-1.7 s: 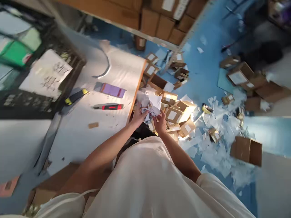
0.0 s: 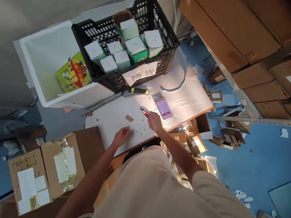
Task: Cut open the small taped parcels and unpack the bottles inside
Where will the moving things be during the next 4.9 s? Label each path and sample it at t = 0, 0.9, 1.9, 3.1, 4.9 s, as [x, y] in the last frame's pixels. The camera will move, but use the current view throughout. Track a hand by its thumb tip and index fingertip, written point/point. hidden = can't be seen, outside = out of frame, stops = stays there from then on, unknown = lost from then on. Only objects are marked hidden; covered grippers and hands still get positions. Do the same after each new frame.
taped cardboard parcel with white labels: [70, 162] [70, 162] [55, 178] [105, 142] [97, 144]
red and black utility knife: [145, 112] [149, 117] stops
left hand: [130, 132]/[128, 129] [140, 153]/[141, 145] [60, 200]/[69, 192] [97, 157]/[100, 145] [82, 145]/[91, 146]
right hand: [147, 119]/[146, 115] [166, 168]/[165, 166] [66, 146]/[64, 133] [134, 146]/[135, 133] [126, 127]/[128, 127]

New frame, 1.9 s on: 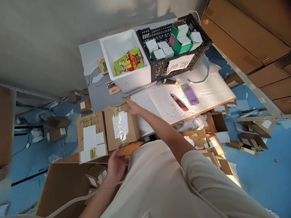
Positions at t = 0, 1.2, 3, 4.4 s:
taped cardboard parcel with white labels: [121, 126] [155, 106] [153, 104] [152, 106]
left hand: [120, 147]/[123, 145] [145, 121]/[143, 117] [136, 108]/[139, 114] [138, 120]/[138, 117]
right hand: [123, 109]/[122, 100] [173, 116]/[172, 108] [172, 96]/[168, 101] [174, 107]/[170, 103]

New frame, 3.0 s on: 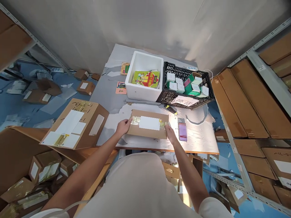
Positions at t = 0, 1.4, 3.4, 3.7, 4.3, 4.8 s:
red and black utility knife: [171, 132] [171, 132] [178, 120] [146, 122] [142, 123] [146, 122]
left hand: [132, 119]/[131, 125] [127, 130]/[129, 127] [137, 133]/[137, 126] [140, 136]/[141, 130] stops
right hand: [167, 125]/[162, 127] [164, 135]/[163, 130] [176, 123]/[177, 116] [148, 128]/[144, 117] [147, 126]/[135, 122] [149, 126]/[138, 123]

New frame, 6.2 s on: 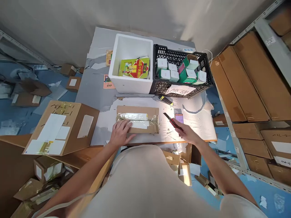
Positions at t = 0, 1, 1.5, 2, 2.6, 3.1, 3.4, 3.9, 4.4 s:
red and black utility knife: [173, 124] [161, 116] [160, 119] [163, 126] [160, 130] [153, 128] [155, 138] [154, 139] [160, 114]
left hand: [135, 134]/[133, 123] [147, 129]/[140, 109] [147, 130]/[140, 108] unknown
right hand: [176, 129]/[172, 119] [167, 127]/[163, 115] [165, 130]/[161, 118] [166, 133]/[163, 122] [160, 128]/[161, 127] [151, 127]/[152, 126] [151, 137]/[154, 137] [151, 140]/[155, 134] [157, 114]/[159, 110]

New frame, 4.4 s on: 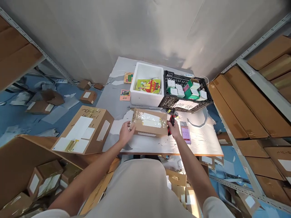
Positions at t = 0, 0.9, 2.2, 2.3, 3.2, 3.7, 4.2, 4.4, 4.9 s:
red and black utility knife: [171, 122] [169, 127] [170, 133] [171, 133] [181, 141] [173, 133] [174, 132] [175, 132] [171, 140]
left hand: [134, 127]/[131, 122] [152, 132]/[148, 118] [153, 132]/[147, 119] unknown
right hand: [169, 122]/[170, 119] [170, 133]/[171, 125] [173, 136]/[169, 131] [173, 136]/[169, 133] [176, 140]/[178, 132] [167, 132]/[171, 132] unknown

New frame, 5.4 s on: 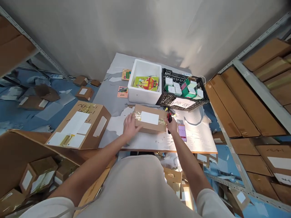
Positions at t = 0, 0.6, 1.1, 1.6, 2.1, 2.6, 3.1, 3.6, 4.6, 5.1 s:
red and black utility knife: [169, 119] [146, 115] [146, 114] [172, 121] [177, 129] [174, 132] [170, 128] [169, 128] [173, 138] [164, 121]
left hand: [141, 124]/[138, 117] [144, 129]/[146, 124] [145, 129]/[146, 124] [144, 129]/[145, 124] [147, 130]/[147, 119] [147, 130]/[144, 111] [148, 129]/[143, 110] [148, 130]/[143, 111] [141, 109]/[139, 104] [131, 125]/[129, 127]
right hand: [166, 120]/[168, 121] [149, 119]/[141, 116] [150, 117]/[141, 115] [177, 123]/[166, 120] [179, 133]/[178, 125] [173, 131]/[173, 125] [172, 133]/[171, 125] [171, 135]/[170, 127] [173, 136]/[173, 134] [161, 120]/[161, 119]

